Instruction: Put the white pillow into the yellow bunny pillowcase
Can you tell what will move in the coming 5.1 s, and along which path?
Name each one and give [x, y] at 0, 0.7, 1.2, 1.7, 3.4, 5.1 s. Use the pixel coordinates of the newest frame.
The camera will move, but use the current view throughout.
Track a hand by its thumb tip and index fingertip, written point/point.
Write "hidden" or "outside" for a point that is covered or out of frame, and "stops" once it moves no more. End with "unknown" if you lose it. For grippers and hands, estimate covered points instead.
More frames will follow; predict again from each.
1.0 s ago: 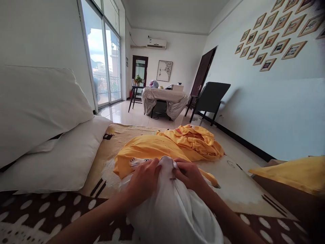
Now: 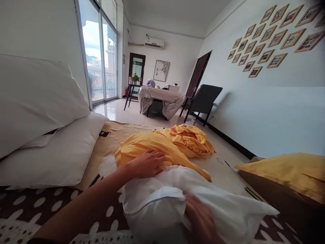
white pillow: [188, 197] [175, 198] [176, 203] hidden hidden hidden
yellow bunny pillowcase: [150, 148] [149, 146] [149, 146] [155, 147] [161, 141] [148, 137]
left hand: [165, 168]/[168, 164] [158, 158]/[157, 157] [157, 156]/[156, 157] [149, 156]/[153, 152] [171, 161]/[171, 162] [153, 148]/[153, 151]
right hand: [180, 216]/[173, 202] [169, 169]/[166, 167] [167, 173]/[163, 168] unknown

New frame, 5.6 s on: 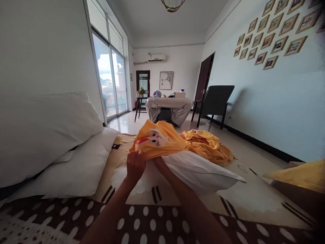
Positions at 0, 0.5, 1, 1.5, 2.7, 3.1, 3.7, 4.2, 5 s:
white pillow: hidden [213, 174] [219, 175] [193, 145] hidden [189, 172] [183, 201] [186, 197] [166, 193]
yellow bunny pillowcase: [157, 140] [166, 144] [170, 142] [146, 134] hidden [178, 140] [185, 157] [184, 160] [168, 145]
left hand: [141, 154]/[144, 153] [158, 156]/[163, 154] [174, 161]/[173, 168] [166, 139]/[167, 141] unknown

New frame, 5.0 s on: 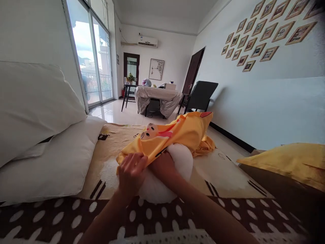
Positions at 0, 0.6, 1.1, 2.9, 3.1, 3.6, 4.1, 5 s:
white pillow: [165, 184] [150, 173] [152, 172] hidden [158, 169] [182, 157] [186, 145] [162, 155]
yellow bunny pillowcase: [170, 137] [159, 135] [151, 135] [143, 137] [143, 137] [148, 140] [177, 145] [167, 175]
left hand: [140, 160]/[147, 160] [140, 154]/[144, 149] [132, 155]/[137, 148] [133, 160]/[140, 153] [136, 160]/[141, 150] [179, 149]/[181, 150] [200, 109]/[195, 117] [137, 168]/[131, 174]
right hand: [148, 157]/[148, 157] [153, 178]/[149, 162] [152, 151]/[153, 151] unknown

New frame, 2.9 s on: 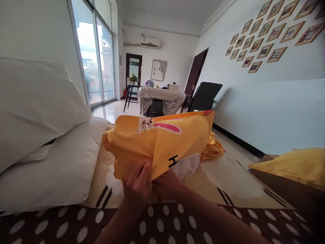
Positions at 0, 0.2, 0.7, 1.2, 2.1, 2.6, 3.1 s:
white pillow: hidden [171, 176] [196, 163] [205, 151] [175, 161] [184, 148] [177, 161]
yellow bunny pillowcase: [157, 142] [159, 142] [159, 144] [210, 156] [183, 184] [187, 193] [186, 201]
left hand: [148, 169]/[154, 160] [151, 169]/[158, 157] [194, 155]/[195, 155] [236, 111]/[230, 122] [148, 176]/[142, 182] [142, 143]/[133, 150] [135, 155]/[130, 158]

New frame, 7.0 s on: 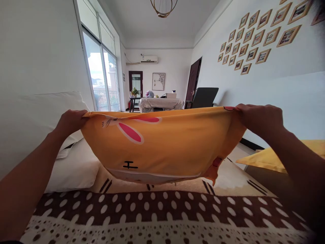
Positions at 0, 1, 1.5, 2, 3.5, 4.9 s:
white pillow: [152, 178] [160, 174] [163, 172] [188, 165] hidden [166, 176]
yellow bunny pillowcase: [162, 144] [160, 112] [166, 133] [166, 132] hidden [156, 146]
left hand: [87, 118]/[84, 120] [81, 99]/[76, 105] [95, 105]/[90, 111] unknown

